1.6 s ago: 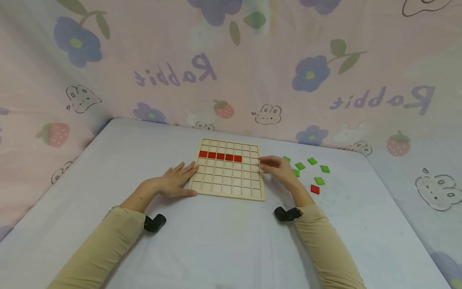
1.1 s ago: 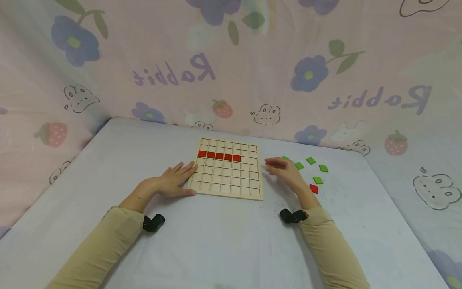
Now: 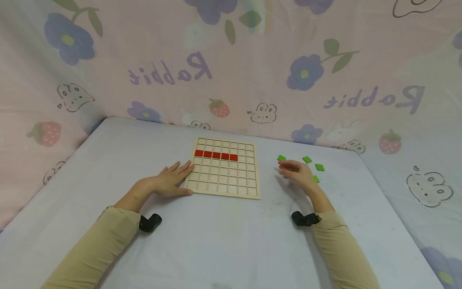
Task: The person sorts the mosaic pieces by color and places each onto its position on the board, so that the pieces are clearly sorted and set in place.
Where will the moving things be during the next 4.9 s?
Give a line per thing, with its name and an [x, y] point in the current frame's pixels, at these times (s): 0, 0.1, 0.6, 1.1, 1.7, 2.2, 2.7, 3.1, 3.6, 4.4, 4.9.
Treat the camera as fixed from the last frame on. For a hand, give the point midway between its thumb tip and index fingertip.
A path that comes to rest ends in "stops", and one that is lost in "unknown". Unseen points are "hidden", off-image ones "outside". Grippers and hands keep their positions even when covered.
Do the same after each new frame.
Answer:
red square mosaic tile: [310, 188] [310, 188] [310, 188] [310, 188] [310, 188] [310, 188] [309, 187] [310, 186] [309, 185] [300, 179] [294, 175]
right hand: [282, 167] [284, 168] [291, 170] [298, 172] [305, 174] [310, 179] [313, 184] [312, 186] [312, 187] [302, 179] [296, 176]

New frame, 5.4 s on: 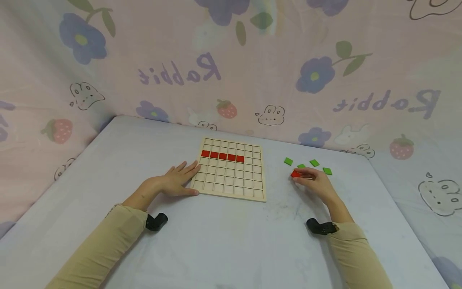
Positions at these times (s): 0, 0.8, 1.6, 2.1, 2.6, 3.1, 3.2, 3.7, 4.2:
red square mosaic tile: [295, 174] [284, 168] [272, 163] [264, 161] [257, 158] [252, 158] [252, 158] [250, 159] [248, 160]
right hand: [298, 175] [287, 168] [274, 164] [266, 162] [258, 160] [253, 159] stops

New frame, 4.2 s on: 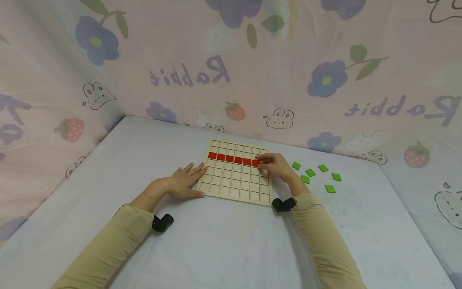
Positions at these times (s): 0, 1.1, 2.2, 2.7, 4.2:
green square mosaic tile: [297, 165] [297, 165] [297, 165] [297, 165] [283, 168]
right hand: [259, 163] [276, 161] [295, 164] [297, 164] [287, 168]

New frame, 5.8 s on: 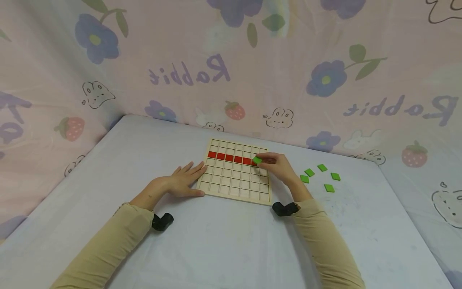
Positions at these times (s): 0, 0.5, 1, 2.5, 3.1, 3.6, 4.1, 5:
green square mosaic tile: [257, 160] [247, 159] [238, 158] [217, 162] [212, 161] stops
right hand: [259, 160] [250, 159] [240, 159] [218, 162] [215, 162] [214, 162] [216, 162] [224, 162]

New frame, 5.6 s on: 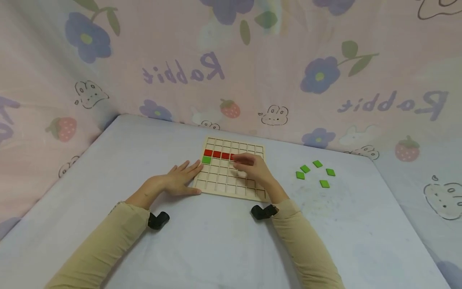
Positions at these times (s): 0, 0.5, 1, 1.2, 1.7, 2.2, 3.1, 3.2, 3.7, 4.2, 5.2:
green square mosaic tile: [300, 175] [300, 175] [300, 175] [300, 175] hidden hidden hidden hidden [297, 173] [295, 175] [291, 174]
right hand: [235, 162] [249, 159] [261, 159] [265, 160] [275, 161] [283, 164] [297, 169] [297, 169] [299, 173] [299, 174] [295, 175]

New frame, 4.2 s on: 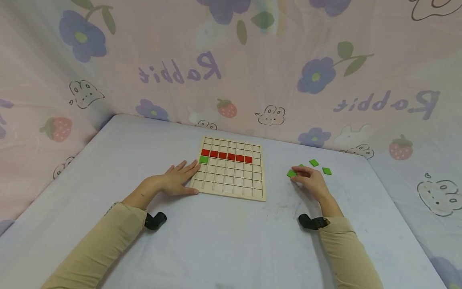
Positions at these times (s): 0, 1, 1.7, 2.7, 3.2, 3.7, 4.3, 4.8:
green square mosaic tile: [292, 174] [288, 174] [280, 172] [268, 169] [263, 168] [256, 166] [247, 163] [241, 162]
right hand: [296, 173] [292, 174] [282, 172] [271, 170] [265, 169] [258, 166] [249, 163] [242, 163]

